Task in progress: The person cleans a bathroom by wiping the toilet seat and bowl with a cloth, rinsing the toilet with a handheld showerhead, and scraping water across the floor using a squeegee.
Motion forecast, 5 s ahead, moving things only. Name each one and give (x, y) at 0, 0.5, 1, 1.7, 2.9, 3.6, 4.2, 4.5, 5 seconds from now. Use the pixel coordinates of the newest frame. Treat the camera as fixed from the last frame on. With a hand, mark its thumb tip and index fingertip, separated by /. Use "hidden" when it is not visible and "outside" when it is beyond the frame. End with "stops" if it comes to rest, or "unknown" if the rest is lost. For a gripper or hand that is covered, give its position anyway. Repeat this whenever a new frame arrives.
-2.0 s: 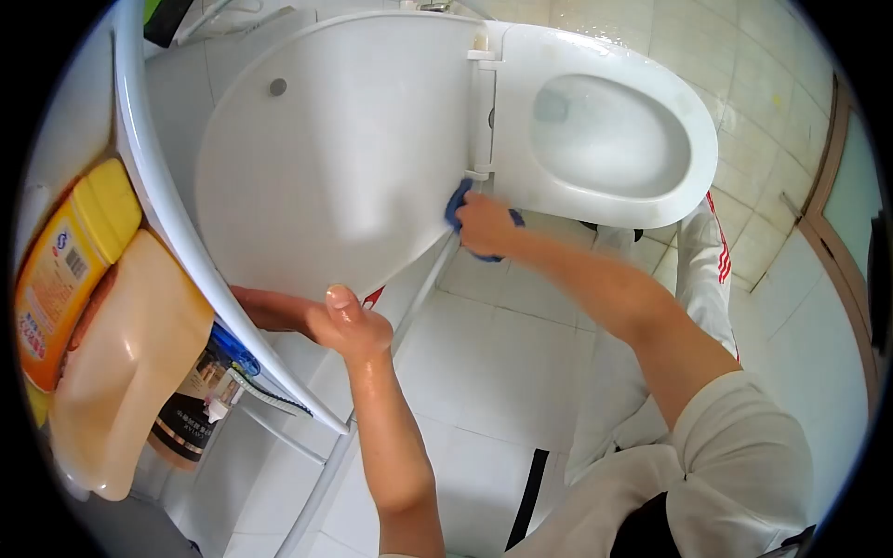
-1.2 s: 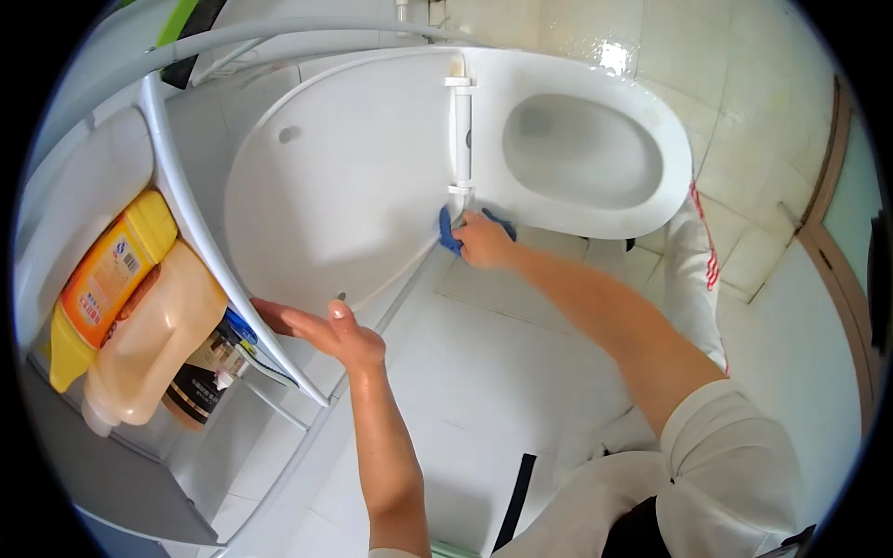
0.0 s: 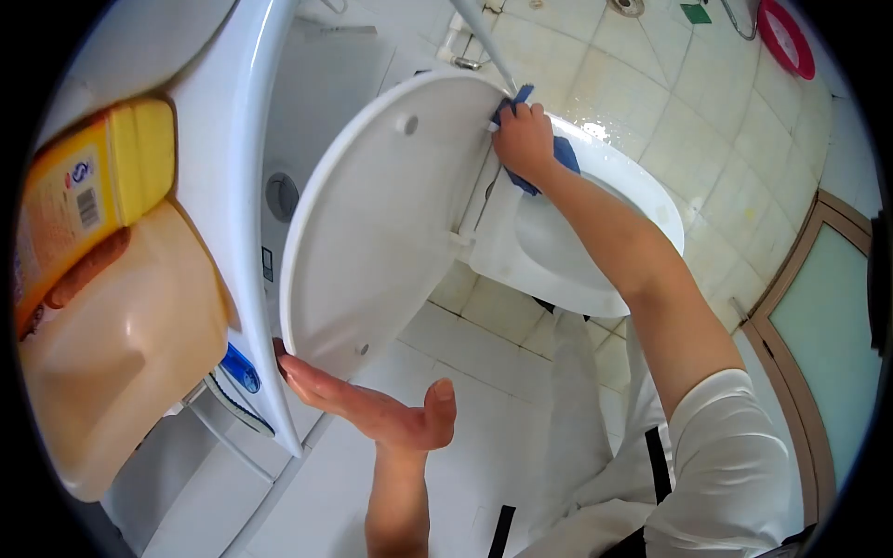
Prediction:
blue cloth: (547, 151) (553, 169) (593, 144) (651, 315) (575, 401) (496, 81) (503, 151) (482, 214) (469, 228)
white toilet seat: (572, 234) (572, 234) (572, 234) (572, 234) (391, 219) (356, 211) (383, 201) stops
white toilet lid: (384, 223) (388, 223) (381, 214) (370, 208) stops
left hand: (444, 376)/(297, 367) (440, 373)/(296, 372) (401, 337)/(284, 351) (592, 389)/(574, 362) (363, 376)/(297, 377) (285, 312)/(253, 308) (286, 307)/(249, 309) (287, 305)/(247, 312) (287, 306)/(256, 309)
right hand: (504, 133)/(508, 118) (537, 142)/(526, 137) (608, 170)/(590, 142) (660, 300)/(660, 293) (586, 440)/(579, 408) (492, 157)/(512, 78) (509, 139)/(522, 124) (476, 213)/(485, 202) (458, 233)/(477, 212)

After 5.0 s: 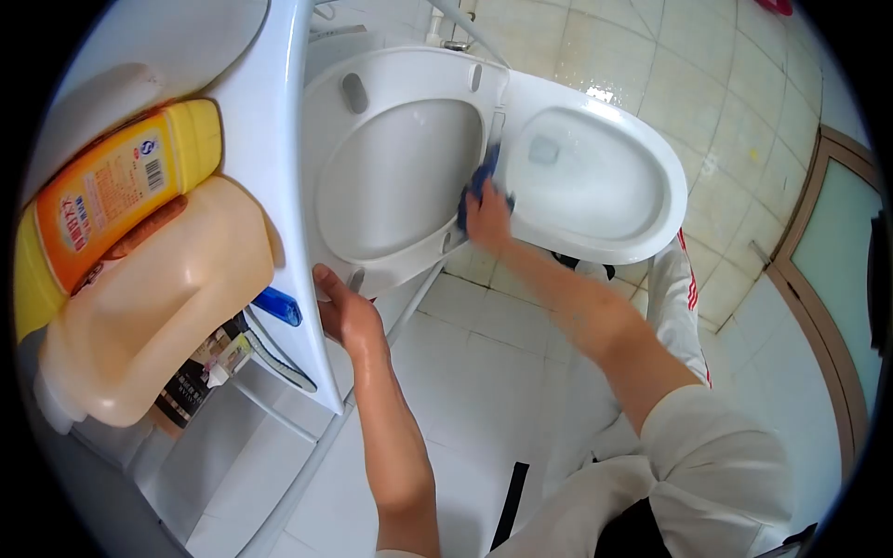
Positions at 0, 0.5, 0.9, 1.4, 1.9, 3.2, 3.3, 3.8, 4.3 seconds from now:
blue cloth: (479, 190) (451, 233) (465, 239) (433, 267) (376, 274) (551, 242) (580, 253) (648, 115) (548, 108)
left hand: (319, 264)/(291, 277) (322, 272)/(288, 279) (321, 272)/(286, 279) (320, 275)/(297, 275) (310, 308)/(313, 272) (491, 381)/(487, 367) (494, 379)/(490, 365) (557, 367)/(552, 352) (601, 390)/(597, 380)
right hand: (469, 195)/(483, 175) (444, 265)/(449, 240) (466, 250)/(471, 236) (421, 295)/(427, 280) (376, 328)/(370, 310) (555, 253)/(554, 232) (590, 260)/(588, 240) (662, 125)/(644, 104) (580, 103)/(573, 89)

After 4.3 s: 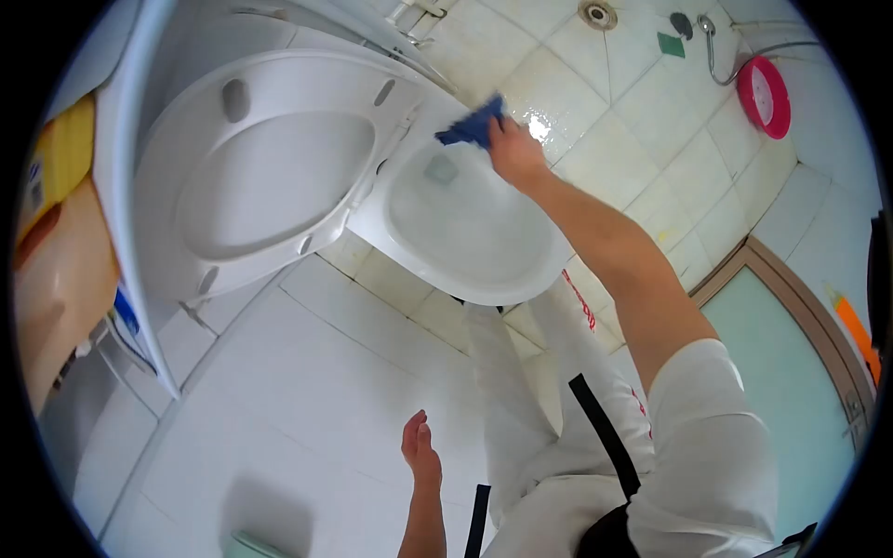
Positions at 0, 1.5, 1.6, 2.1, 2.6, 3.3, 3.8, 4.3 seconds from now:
blue cloth: (474, 127) (746, 136) (756, 129) (755, 106) (755, 106) (755, 106) (755, 106) hidden
left hand: (428, 423)/(427, 411) (657, 390)/(646, 386) (681, 376)/(668, 372) (717, 289)/(707, 292) (709, 142)/(699, 145) unknown
right hand: (495, 143)/(495, 127) (829, 161)/(822, 159) (831, 153)/(825, 153) (815, 164)/(811, 167) (713, 47)/(716, 47) unknown

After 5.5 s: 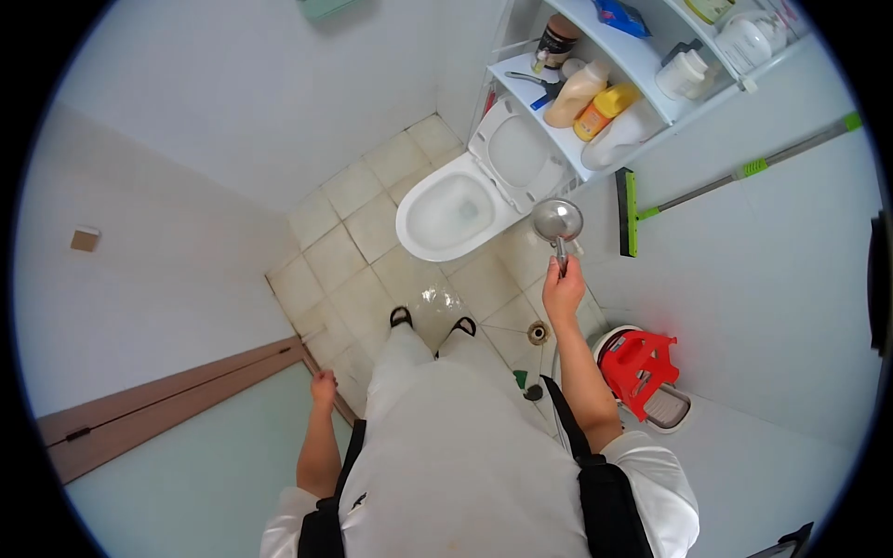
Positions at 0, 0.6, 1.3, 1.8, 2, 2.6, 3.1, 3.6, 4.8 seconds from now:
chrome handheld showerhead: (558, 226) (536, 236) (489, 253) (453, 260) (468, 265) (511, 266) (454, 254) (488, 228) (453, 233)
left hand: (330, 373)/(333, 375) (324, 336)/(326, 340) (318, 328)/(319, 332) (321, 330)/(322, 335) (321, 333)/(322, 337) (322, 329)/(323, 334) (321, 328)/(321, 332) (319, 338)/(320, 341) (319, 318)/(319, 322)
right hand: (554, 260)/(559, 259) (526, 271)/(532, 274) (477, 282)/(485, 285) (450, 289)/(460, 291) (465, 293)/(474, 298) (499, 295)/(507, 300) (445, 283)/(453, 285) (452, 257)/(464, 255) (417, 261)/(427, 258)

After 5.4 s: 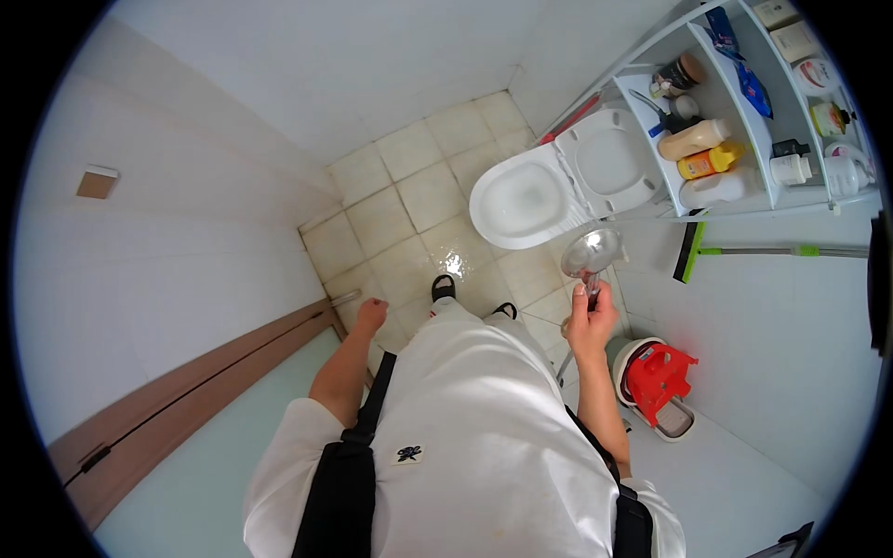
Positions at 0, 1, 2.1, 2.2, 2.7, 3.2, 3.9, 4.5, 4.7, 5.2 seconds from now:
chrome handheld showerhead: (590, 258) (631, 240) (554, 293) (540, 293) (503, 248) (494, 255) (491, 265) (477, 284) (486, 276) (525, 301)
left hand: (385, 303)/(381, 305) (385, 305)/(380, 308) (370, 326)/(368, 329) (371, 331)/(368, 334) (386, 335)/(384, 338) (388, 322)/(384, 326) (385, 325)/(381, 328) (386, 327)/(383, 330) (386, 322)/(386, 327) (461, 242)/(478, 244)
right hand: (579, 287)/(583, 286) (603, 258)/(604, 260) (519, 314)/(516, 297) (514, 312)/(508, 298) (503, 281)/(511, 273) (509, 288)/(515, 284) (502, 294)/(508, 290) (490, 308)/(491, 303) (496, 304)/(498, 299) (532, 330)/(538, 321)

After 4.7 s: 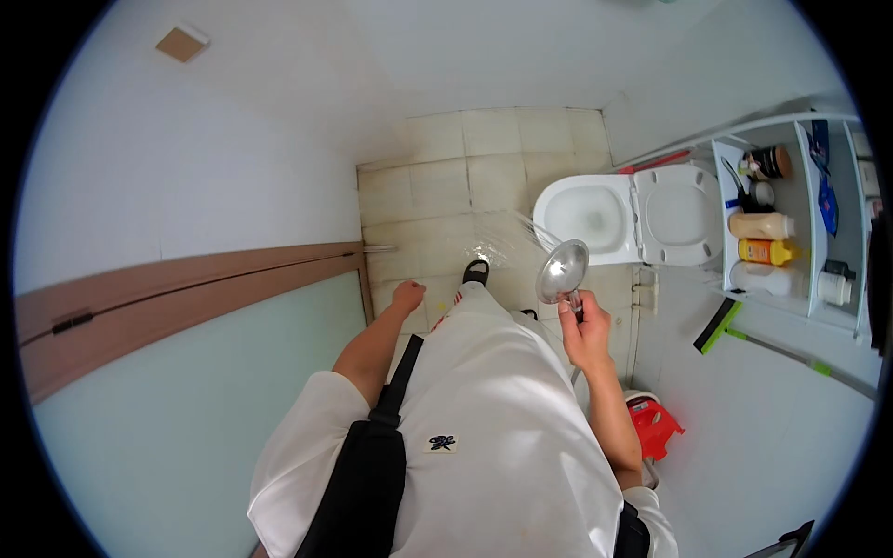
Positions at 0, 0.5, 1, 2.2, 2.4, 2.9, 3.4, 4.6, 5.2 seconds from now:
chrome handheld showerhead: (564, 275) (582, 312) (632, 422) (633, 485) (632, 489) (623, 499) (619, 490) (616, 506) (615, 511)
left hand: (425, 285)/(421, 290) (530, 234)/(543, 243) (596, 327)/(591, 334) (638, 483)/(620, 489) (638, 487)/(620, 493) (631, 494)/(612, 502) (623, 490)/(605, 499) (603, 508)/(595, 512) (597, 513)/(589, 516)
right hand: (564, 304)/(566, 301) (579, 341)/(587, 335) (618, 433)/(620, 435) (653, 467)/(654, 464) (648, 480)/(649, 479) (635, 496)/(639, 489) (588, 499)/(580, 496) outside outside

